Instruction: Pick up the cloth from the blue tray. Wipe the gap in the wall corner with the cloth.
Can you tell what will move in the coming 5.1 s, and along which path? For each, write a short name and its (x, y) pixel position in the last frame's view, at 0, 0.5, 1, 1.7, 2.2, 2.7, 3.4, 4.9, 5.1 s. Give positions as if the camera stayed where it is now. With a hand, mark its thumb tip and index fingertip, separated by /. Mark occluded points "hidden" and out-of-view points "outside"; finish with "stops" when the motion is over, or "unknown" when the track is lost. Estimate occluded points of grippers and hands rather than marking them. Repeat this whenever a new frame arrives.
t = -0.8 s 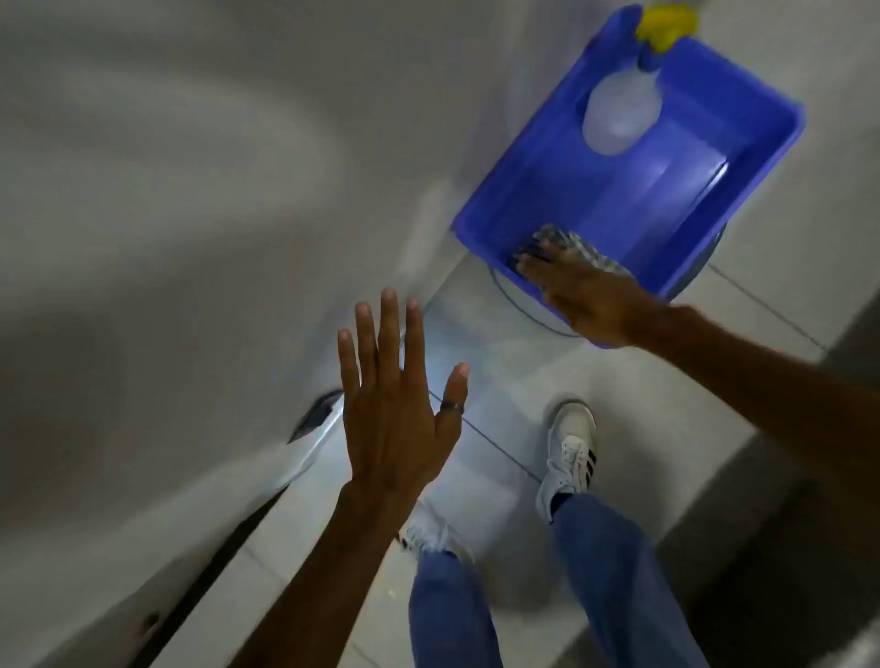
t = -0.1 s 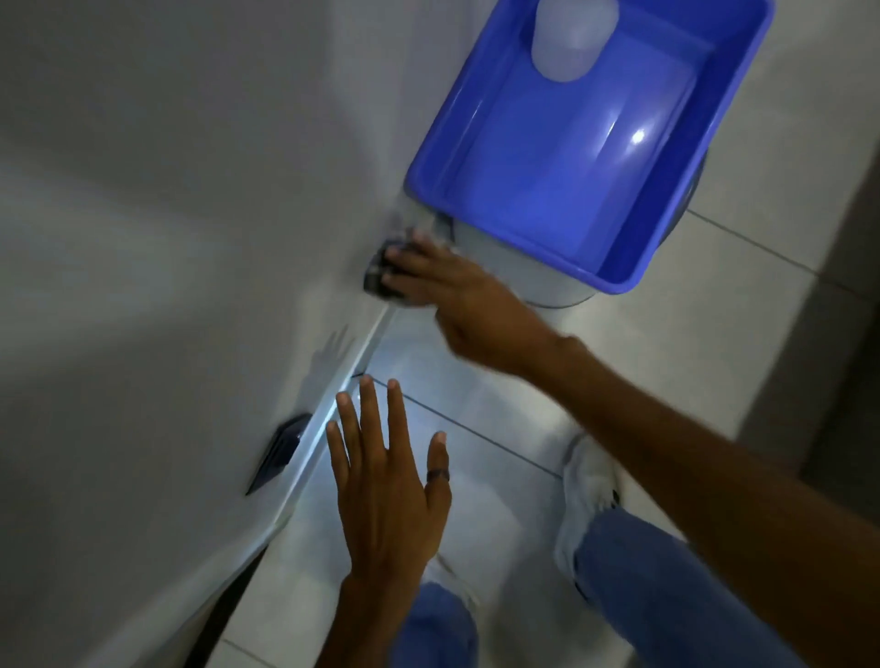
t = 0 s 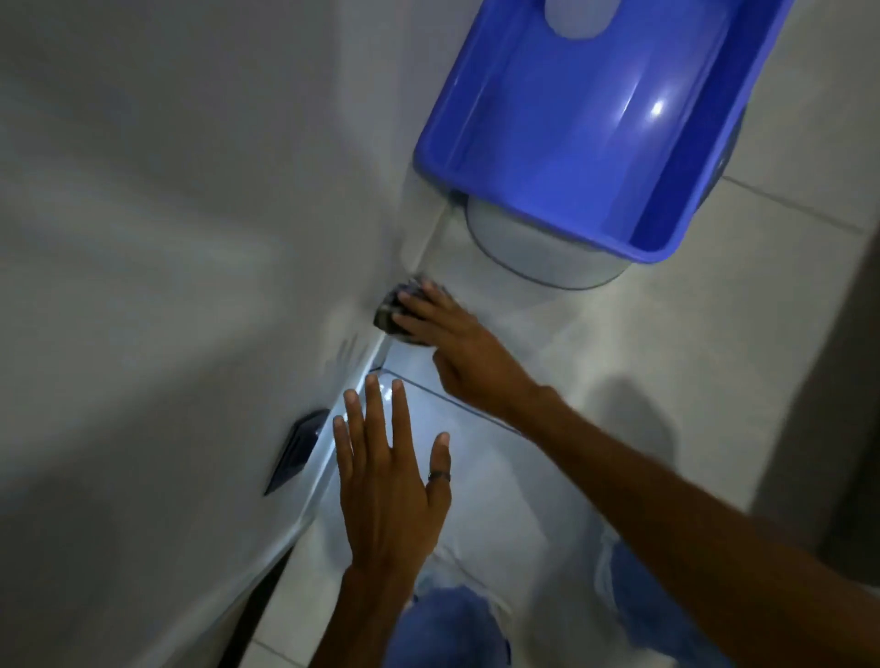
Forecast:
black and white checkered cloth: (406, 310) (454, 293) (406, 310) (415, 286) (431, 243) (408, 292) (326, 492) (332, 472) (364, 393)
left hand: (444, 437)/(392, 383) (409, 329)/(396, 275) (367, 360)/(373, 314) (381, 331)/(393, 286) (376, 343)/(385, 297) (358, 392)/(358, 340) (341, 421)/(339, 375) (361, 395)/(361, 346) (361, 397)/(358, 346)
right hand: (452, 349)/(408, 314) (458, 308)/(460, 274) (395, 316)/(420, 292) (402, 296)/(425, 270) (420, 253)/(438, 230) (391, 307)/(415, 279) (308, 519)/(329, 469) (318, 480)/(340, 439) (355, 378)/(380, 364)

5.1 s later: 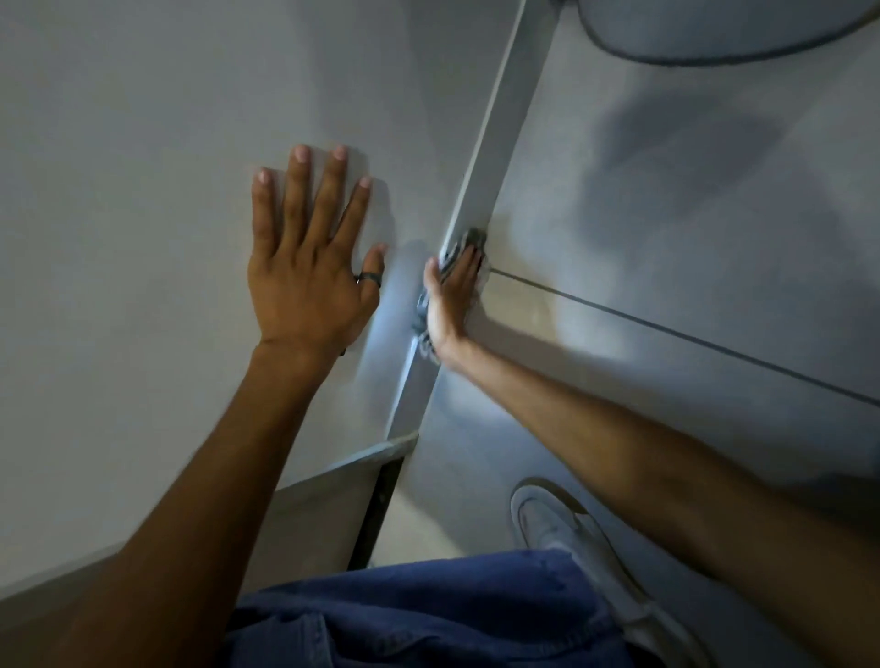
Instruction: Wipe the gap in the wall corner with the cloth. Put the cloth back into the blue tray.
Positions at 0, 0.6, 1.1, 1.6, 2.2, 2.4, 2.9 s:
black and white checkered cloth: (448, 285) (406, 429) (466, 215) (452, 264) (491, 123) (481, 244) outside
left hand: (378, 237)/(360, 158) (382, 239)/(362, 161) (385, 240)/(364, 161) (402, 213)/(384, 134) (430, 193)/(400, 114) (433, 189)/(405, 118) outside
right hand: (428, 261)/(470, 250) (413, 467)/(402, 422) (441, 220)/(471, 197) (424, 281)/(453, 242) (479, 137)/(498, 84) (479, 266)/(465, 201) outside

